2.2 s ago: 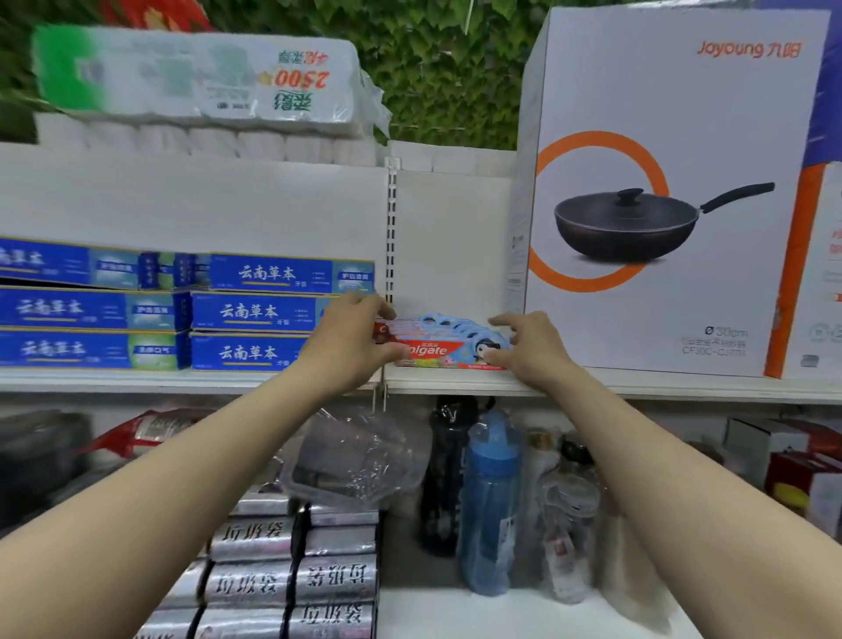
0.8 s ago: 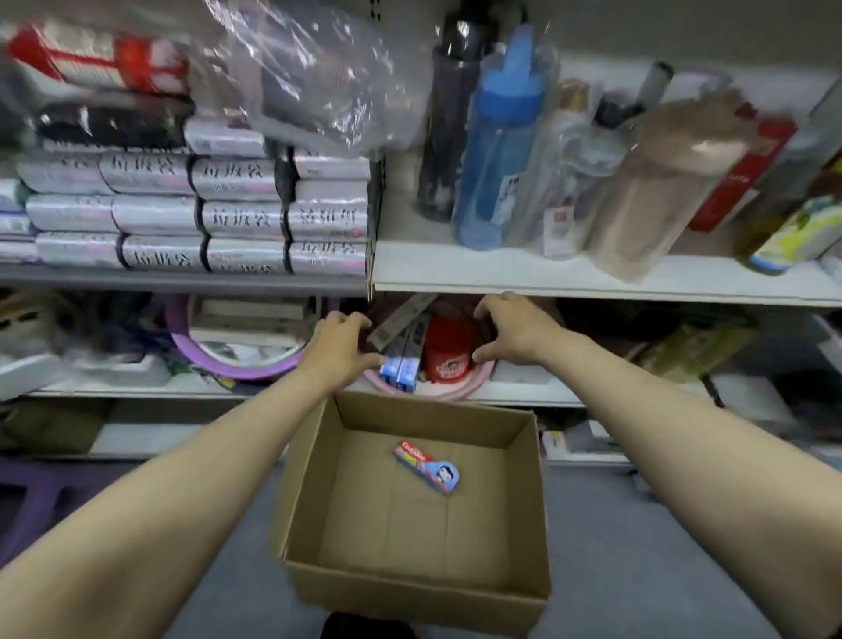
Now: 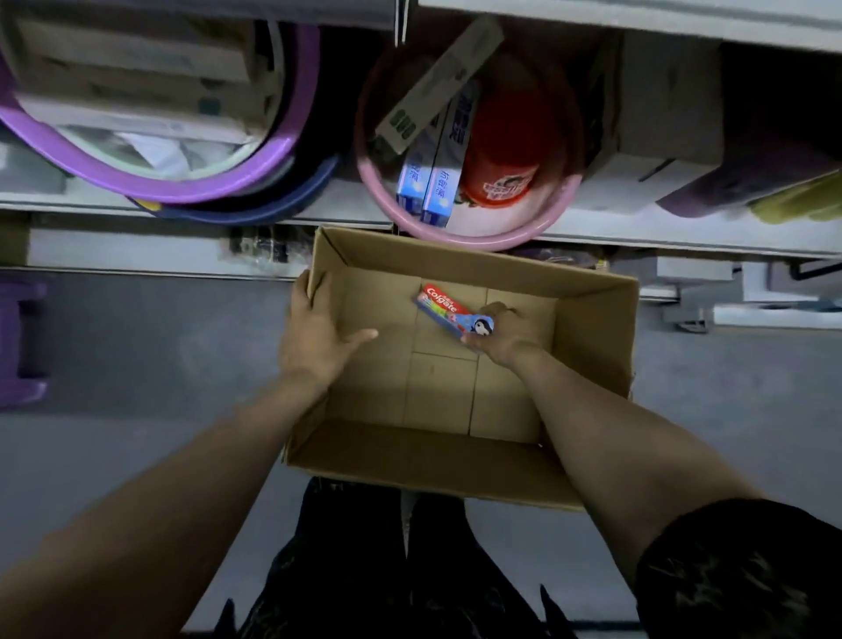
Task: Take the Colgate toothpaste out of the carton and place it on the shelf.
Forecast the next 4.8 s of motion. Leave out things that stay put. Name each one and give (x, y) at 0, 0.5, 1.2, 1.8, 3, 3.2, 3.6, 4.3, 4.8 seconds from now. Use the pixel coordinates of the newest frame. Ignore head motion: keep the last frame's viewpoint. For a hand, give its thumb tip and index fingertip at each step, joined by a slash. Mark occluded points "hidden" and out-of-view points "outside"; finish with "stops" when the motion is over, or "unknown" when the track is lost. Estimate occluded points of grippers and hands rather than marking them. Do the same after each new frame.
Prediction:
red and blue Colgate toothpaste box: (454, 312) (447, 312) (476, 353) hidden hidden hidden hidden hidden hidden
left hand: (375, 328)/(325, 269) (371, 324)/(321, 269) (418, 325)/(375, 265) unknown
right hand: (461, 337)/(482, 319) (454, 341)/(477, 327) (496, 359)/(507, 351) unknown

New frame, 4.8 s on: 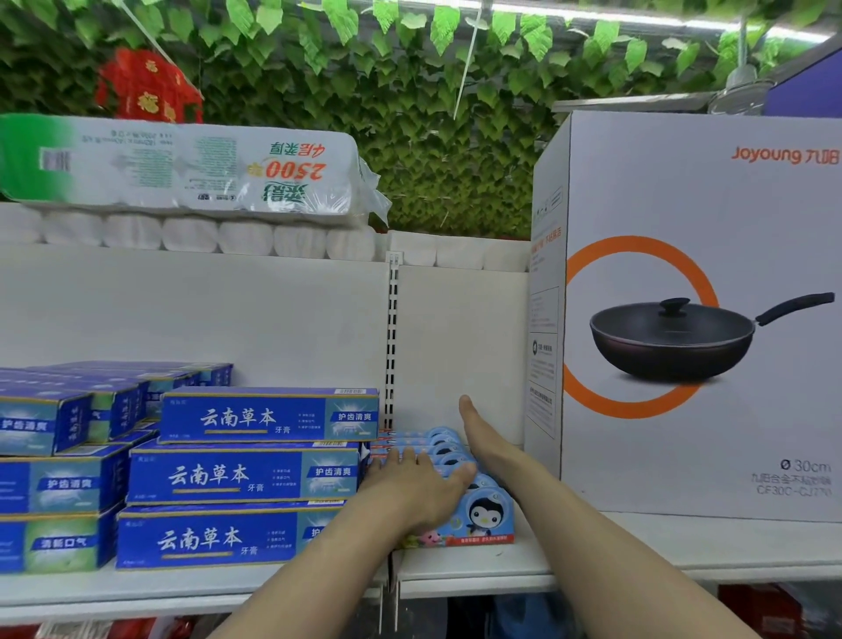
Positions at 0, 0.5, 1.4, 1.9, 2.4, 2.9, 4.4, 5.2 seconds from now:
red and blue Colgate toothpaste box: (442, 523) (436, 519) (415, 525) stops
dark blue toothpaste box: (268, 416) (268, 416) (265, 419) (283, 411) (282, 344) (399, 390) (400, 449) (400, 449)
left hand: (472, 467)/(420, 446) (466, 469)/(446, 451) (301, 440)/(290, 411) (216, 421)/(219, 393) (225, 345)/(222, 322) (282, 399)/(285, 383) (257, 469)/(270, 393) (259, 470)/(262, 421)
right hand: (463, 394)/(465, 418) (480, 397)/(471, 420) (402, 385)/(407, 378) (326, 416)/(353, 393) (333, 349)/(358, 330) (433, 399)/(471, 402) (348, 378)/(335, 401) (324, 373)/(313, 405)

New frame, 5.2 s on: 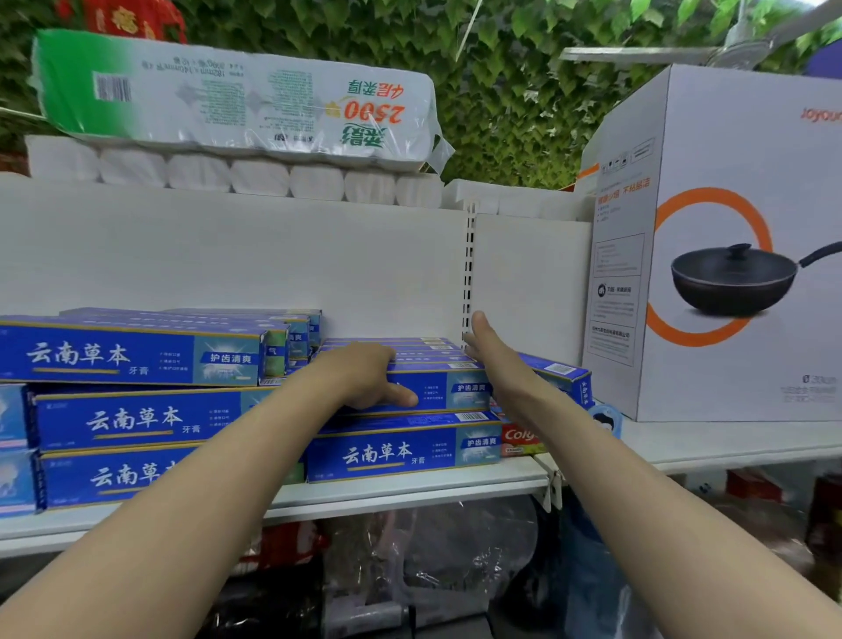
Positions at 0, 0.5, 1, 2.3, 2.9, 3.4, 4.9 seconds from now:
dark blue toothpaste box: (546, 373) (529, 379) (538, 312) (416, 403) (404, 406) stops
row of dark blue toothpaste boxes: (418, 389) (407, 369) stops
row of dark blue toothpaste boxes: (125, 353) (125, 353) (125, 353) (125, 353) (125, 353) (153, 353) (166, 361)
left hand: (419, 397)/(391, 358) (487, 381)/(458, 314) (481, 358)/(458, 290) (379, 423)/(369, 356) (313, 380)/(298, 287) (66, 352)/(59, 287) (97, 335)/(98, 352)
right hand: (473, 310)/(448, 341) (546, 373)/(575, 354) (578, 329)/(594, 315) (468, 415)/(476, 372) (413, 382)/(438, 331) (228, 338)/(280, 312) (243, 344)/(280, 318)

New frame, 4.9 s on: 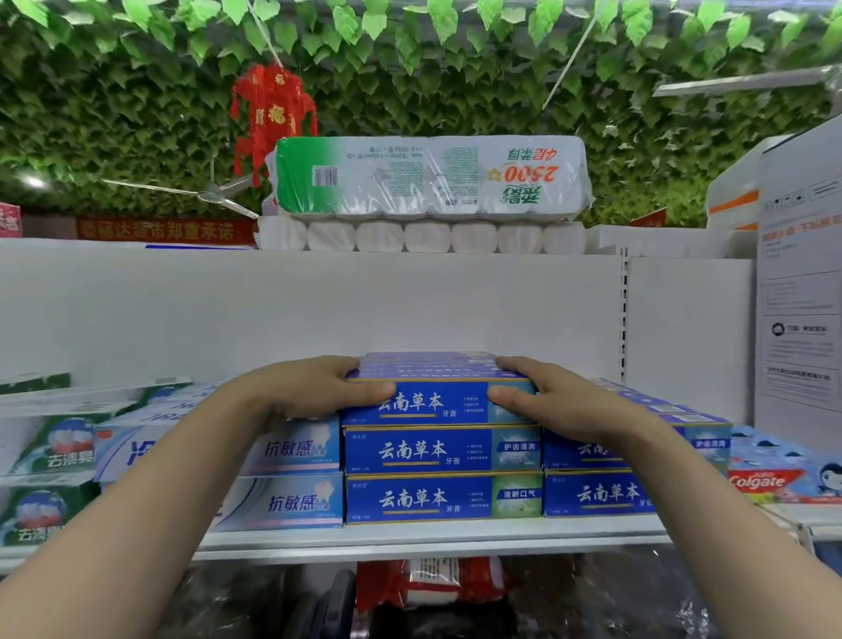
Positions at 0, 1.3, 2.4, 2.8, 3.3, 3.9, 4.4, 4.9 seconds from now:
left hand: (404, 378)/(382, 391) (375, 294)/(371, 343) (435, 296)/(409, 304) (407, 447)/(425, 354) (381, 438)/(382, 328) (133, 455)/(184, 405) (156, 493)/(198, 405) (174, 491)/(200, 403)
right hand: (490, 385)/(494, 361) (484, 305)/(492, 341) (452, 310)/(460, 304) (474, 441)/(462, 356) (475, 435)/(470, 354) (213, 444)/(248, 368) (229, 482)/(265, 396) (230, 464)/(266, 398)

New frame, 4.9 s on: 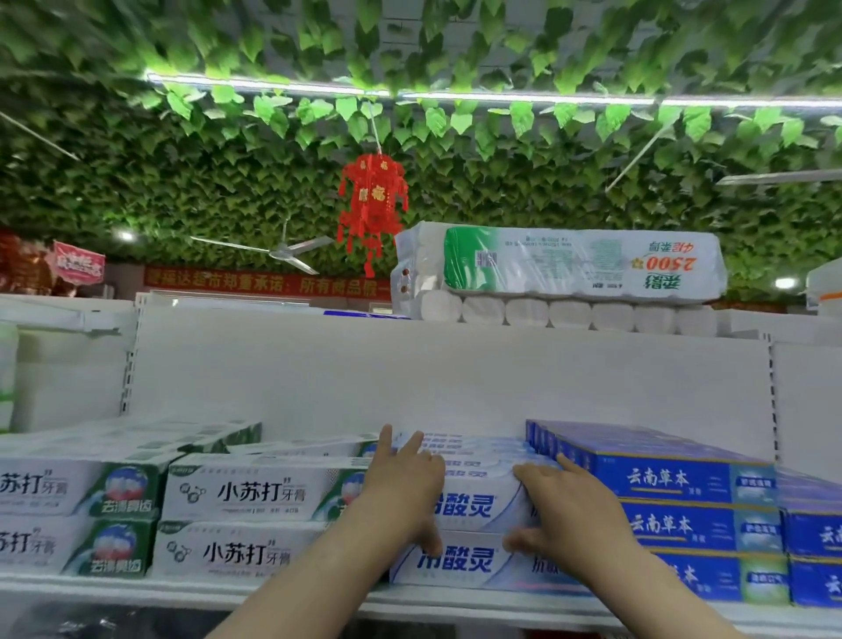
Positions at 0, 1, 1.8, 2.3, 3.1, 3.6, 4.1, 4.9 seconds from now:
row of white and green toothpaste boxes: (270, 491) (270, 491) (270, 491) (270, 491) (270, 491) (270, 491) (258, 492) (242, 490)
left hand: (439, 549)/(433, 464) (413, 383)/(404, 436) (417, 384)/(425, 448) (435, 388)/(426, 445) (338, 364)/(332, 401) (297, 407)/(284, 421) (303, 441)/(276, 448) (268, 442)/(289, 442)
right hand: (502, 526)/(509, 465) (451, 422)/(463, 411) (461, 433)/(467, 423) (458, 428)/(467, 428) (389, 423)/(381, 443) (357, 423)/(368, 431) (302, 466)/(326, 441) (284, 474)/(342, 432)

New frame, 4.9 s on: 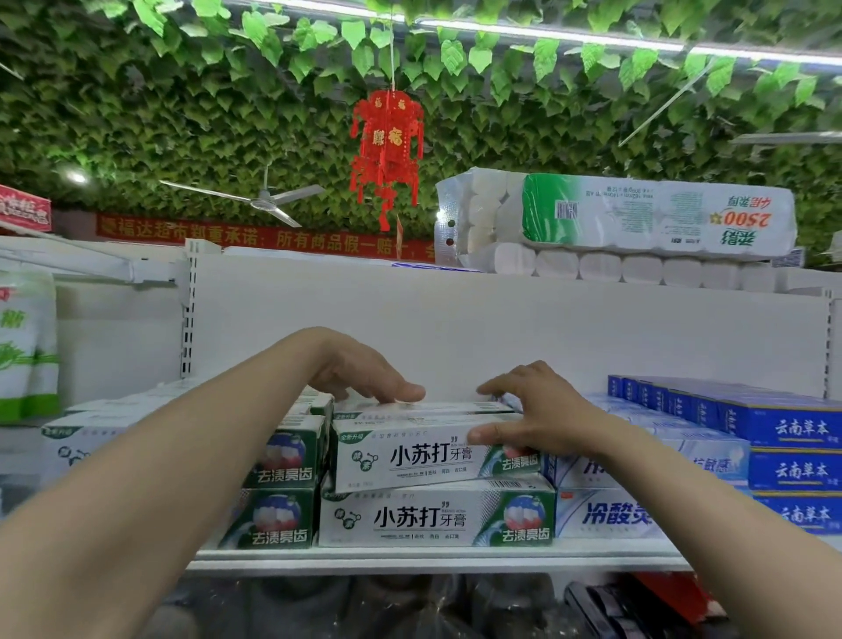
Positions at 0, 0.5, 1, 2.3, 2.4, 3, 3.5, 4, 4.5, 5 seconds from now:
row of white and green toothpaste boxes: (437, 453) (439, 450) (430, 437) (427, 429) (427, 429) (422, 421) (421, 410) (420, 412) (429, 412) (429, 412)
left hand: (427, 402)/(407, 401) (405, 465)/(399, 393) (401, 453)/(395, 412) (398, 448)/(387, 410) (398, 449)/(387, 408) (396, 434)/(387, 397) (398, 426)/(386, 383) (398, 425)/(394, 380) (417, 394)/(391, 351) (428, 503)/(411, 455)
right hand: (474, 436)/(473, 390) (453, 453)/(447, 392) (440, 455)/(449, 396) (453, 451)/(456, 415) (454, 451)/(452, 398) (448, 441)/(446, 389) (447, 430)/(461, 403) (444, 431)/(464, 407) (456, 386)/(471, 349) (482, 513)/(474, 449)

